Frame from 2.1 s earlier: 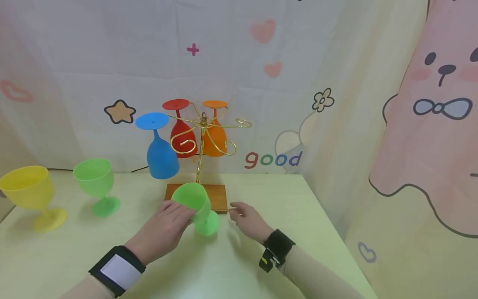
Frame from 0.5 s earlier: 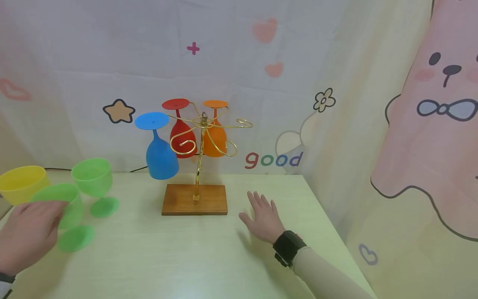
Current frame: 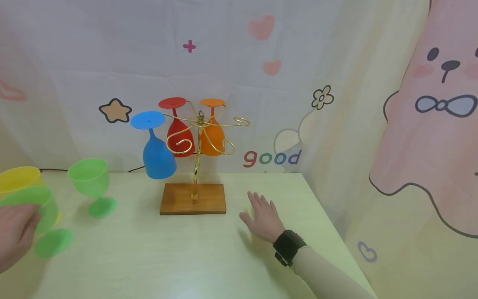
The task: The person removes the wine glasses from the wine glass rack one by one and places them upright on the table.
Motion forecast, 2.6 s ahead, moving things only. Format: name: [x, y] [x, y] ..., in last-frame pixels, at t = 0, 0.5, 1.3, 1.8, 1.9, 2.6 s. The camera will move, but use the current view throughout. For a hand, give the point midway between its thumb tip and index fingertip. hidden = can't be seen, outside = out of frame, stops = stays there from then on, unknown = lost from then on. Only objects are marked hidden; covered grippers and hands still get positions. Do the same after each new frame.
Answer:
left hand: [58, 207] [68, 194] [182, 164] [199, 152] stops

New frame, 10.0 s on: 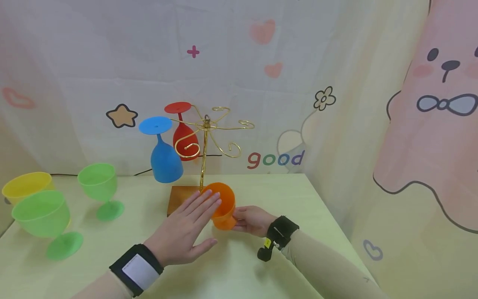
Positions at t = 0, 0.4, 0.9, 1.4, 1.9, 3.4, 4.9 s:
orange plastic wine glass: [223, 206] [219, 207] [205, 211] [173, 208] [120, 213] [130, 217] [130, 217]
left hand: [224, 216] [218, 218] [208, 220] [172, 216] [117, 222] [157, 212] [168, 138]
right hand: [234, 208] [230, 211] [236, 199] [245, 197] unknown

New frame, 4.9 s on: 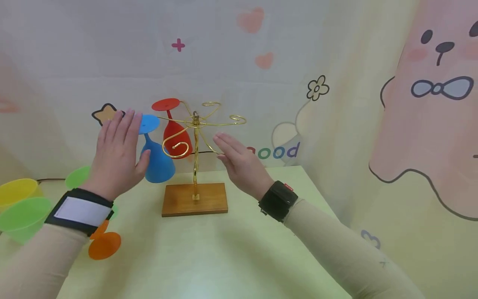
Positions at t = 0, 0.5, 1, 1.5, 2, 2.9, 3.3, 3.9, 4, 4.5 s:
blue plastic wine glass: [155, 155] [156, 155] [153, 155] [157, 156] [169, 154] [163, 158] [157, 166] [156, 189] [157, 195] [173, 214]
left hand: [155, 137] [162, 134] [159, 134] [161, 125] [174, 125] [179, 137] [162, 144] [157, 161] [160, 167] [174, 182]

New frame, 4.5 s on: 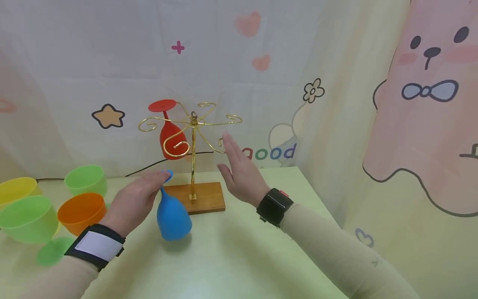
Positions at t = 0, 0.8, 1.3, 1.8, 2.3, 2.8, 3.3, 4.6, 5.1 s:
blue plastic wine glass: [171, 212] [197, 227] [196, 222] [200, 219] [200, 214] [199, 215] [206, 208] [284, 176] [284, 173]
left hand: [173, 180] [174, 202] [188, 224] [193, 225] [195, 225] [196, 226] [194, 216] unknown
right hand: [226, 150] [233, 178] [231, 179] [227, 182] [209, 201] [209, 211] [213, 206] [280, 169] [281, 168]

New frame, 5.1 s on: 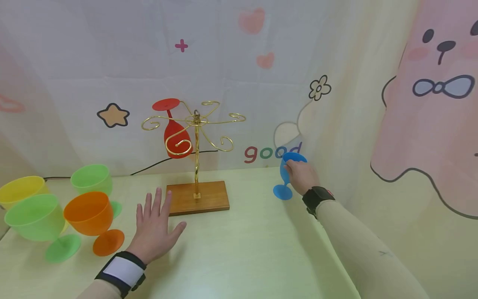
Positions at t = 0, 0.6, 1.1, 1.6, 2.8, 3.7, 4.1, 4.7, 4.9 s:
right hand: [286, 168] [285, 166] [260, 156] [230, 151] [221, 146] stops

